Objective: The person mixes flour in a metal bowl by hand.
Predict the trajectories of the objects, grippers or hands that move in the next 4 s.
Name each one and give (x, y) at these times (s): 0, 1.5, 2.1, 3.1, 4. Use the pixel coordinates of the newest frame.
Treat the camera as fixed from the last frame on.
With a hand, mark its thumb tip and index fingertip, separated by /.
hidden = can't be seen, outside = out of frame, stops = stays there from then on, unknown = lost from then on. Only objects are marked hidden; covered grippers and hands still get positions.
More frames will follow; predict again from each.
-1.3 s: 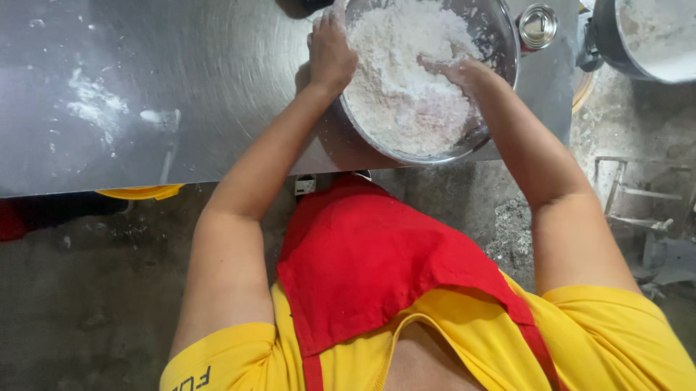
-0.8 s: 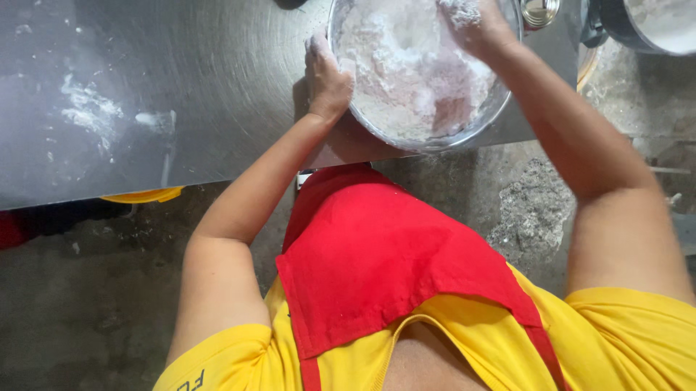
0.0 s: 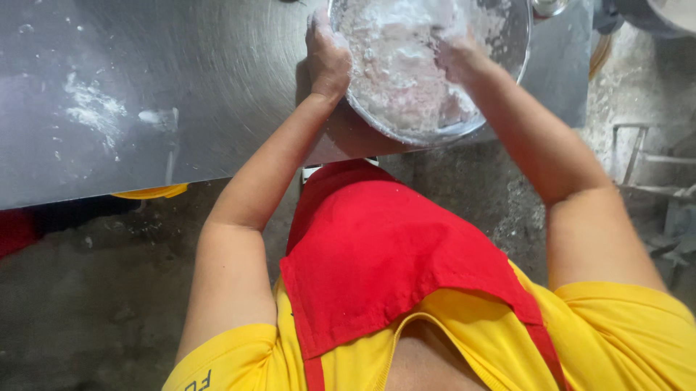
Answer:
left hand: (333, 36)/(325, 6) (343, 48)/(333, 20) (346, 63)/(335, 27) (344, 56)/(334, 25) (343, 47)/(340, 18)
right hand: (444, 20)/(432, 24) (446, 48)/(460, 39) (424, 64)/(411, 64) (427, 44)/(430, 48) (439, 34)/(438, 30)

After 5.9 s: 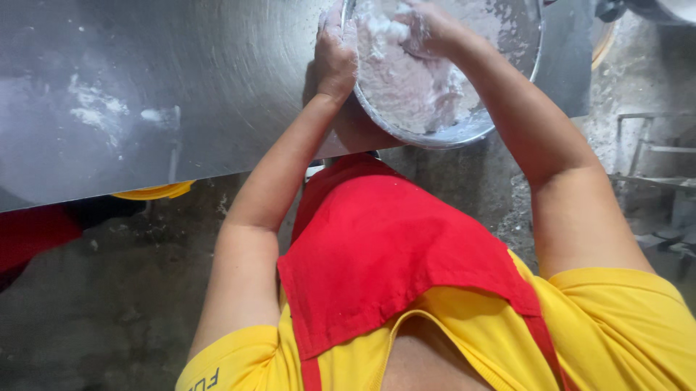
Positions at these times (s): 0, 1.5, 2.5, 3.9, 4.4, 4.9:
large metal mixing bowl of flour: (442, 49) (438, 47) (440, 56) hidden hidden (425, 92)
left hand: (346, 27)/(341, 6) (346, 25)/(348, 25) (344, 28)/(344, 30) unknown
right hand: (401, 43)/(390, 28) (439, 10)/(433, 7) (506, 7)/(468, 26) (466, 252)/(463, 267) (590, 154)/(576, 146) (548, 122)/(561, 106)

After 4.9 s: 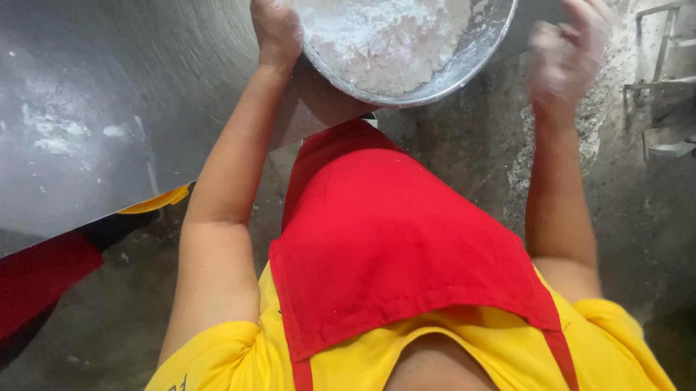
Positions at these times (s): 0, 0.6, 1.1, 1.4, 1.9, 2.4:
large metal mixing bowl of flour: (400, 29) outside outside outside outside outside
right hand: (549, 35)/(563, 10) outside (392, 14)/outside outside (366, 59)/(348, 23) outside

